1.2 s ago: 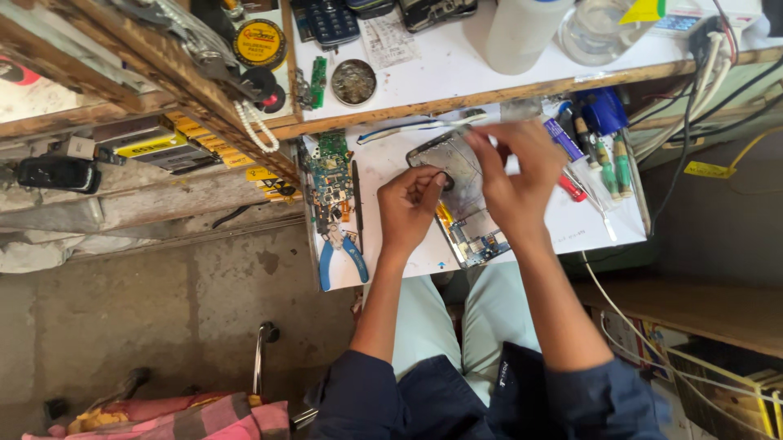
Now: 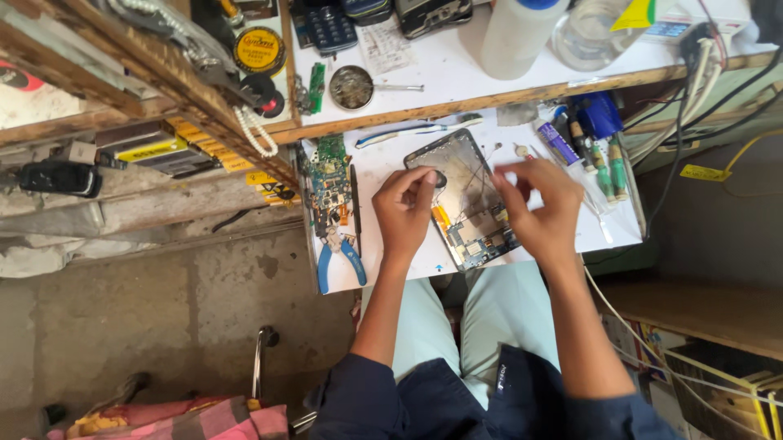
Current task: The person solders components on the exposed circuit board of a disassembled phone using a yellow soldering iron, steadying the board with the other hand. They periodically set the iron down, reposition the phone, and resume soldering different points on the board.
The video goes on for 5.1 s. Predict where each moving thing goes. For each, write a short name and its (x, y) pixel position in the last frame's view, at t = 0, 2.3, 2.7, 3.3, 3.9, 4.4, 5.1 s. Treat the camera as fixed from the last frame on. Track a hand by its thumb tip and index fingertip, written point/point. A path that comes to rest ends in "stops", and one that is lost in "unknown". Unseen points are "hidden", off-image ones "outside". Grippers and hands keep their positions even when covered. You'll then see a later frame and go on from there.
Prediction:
yellow soldering iron: hidden hidden hidden (694, 196) (608, 243) (607, 240) (614, 238)
small round black speaker with wires: (438, 178) (419, 188) (418, 185) (425, 182) stops
left hand: (432, 178)/(432, 170) (411, 184)/(414, 174) (413, 179)/(415, 172) (419, 177)/(422, 169) (424, 178)/(428, 170) stops

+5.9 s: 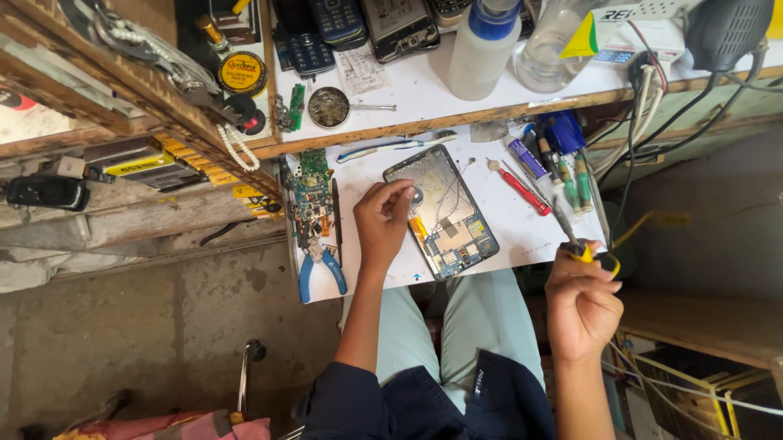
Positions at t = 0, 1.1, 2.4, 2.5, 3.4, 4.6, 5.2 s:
yellow soldering iron: (584, 253) (549, 239) (523, 244) (523, 245) (523, 245) (519, 247) (517, 247)
right hand: (602, 264)/(598, 246) (545, 244)/(553, 228) (508, 245)/(517, 233) (508, 244)/(517, 233) (510, 243)/(517, 233) (503, 244)/(511, 234) (501, 244)/(508, 236)

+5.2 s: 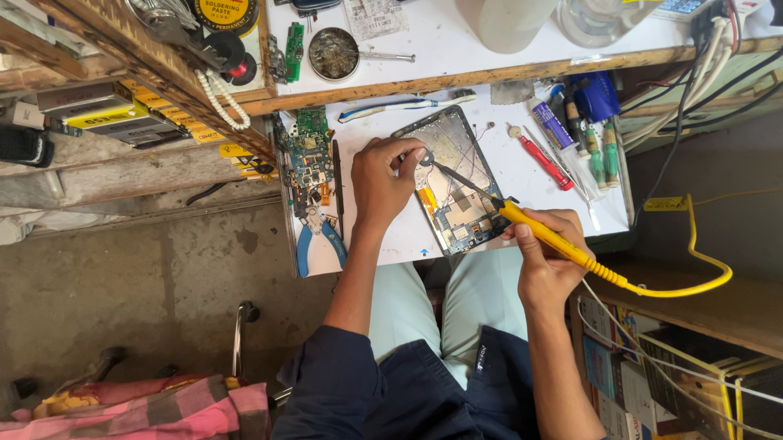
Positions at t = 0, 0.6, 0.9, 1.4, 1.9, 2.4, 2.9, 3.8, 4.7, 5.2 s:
yellow soldering iron: (535, 226) (558, 222) (562, 224) (566, 225) (567, 225) (557, 225) (551, 224) (535, 221) stops
left hand: (423, 152)/(421, 142) (416, 151)/(418, 141) (417, 146)/(419, 126) (427, 170)/(420, 160) (423, 178)/(426, 151) stops
right hand: (517, 223)/(525, 213) (555, 221)/(559, 211) (563, 222)/(564, 212) (571, 224)/(569, 212) (574, 224)/(570, 214) (556, 224)/(558, 212) (547, 222)/(550, 211) (523, 220)/(530, 210) (519, 220)/(526, 208) (516, 213)/(523, 202)

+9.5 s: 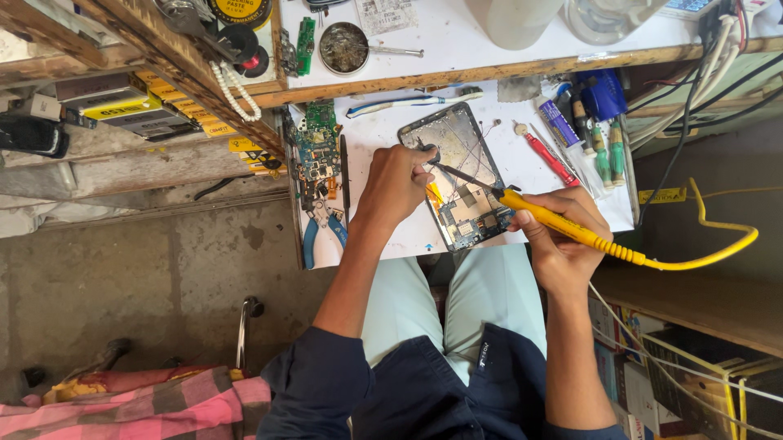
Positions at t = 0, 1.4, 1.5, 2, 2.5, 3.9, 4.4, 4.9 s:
yellow soldering iron: (536, 213) (574, 216) (574, 218) (568, 220) (569, 217) (552, 208) stops
left hand: (428, 175)/(434, 147) (428, 187)/(428, 183) (424, 187)/(424, 183) (416, 183)/(415, 178) (409, 157)/(424, 138) (431, 156)/(430, 147) stops
right hand: (520, 207)/(527, 199) (582, 218)/(587, 208) (583, 217)/(585, 206) (572, 218)/(576, 208) (574, 216)/(577, 206) (541, 205)/(549, 197) stops

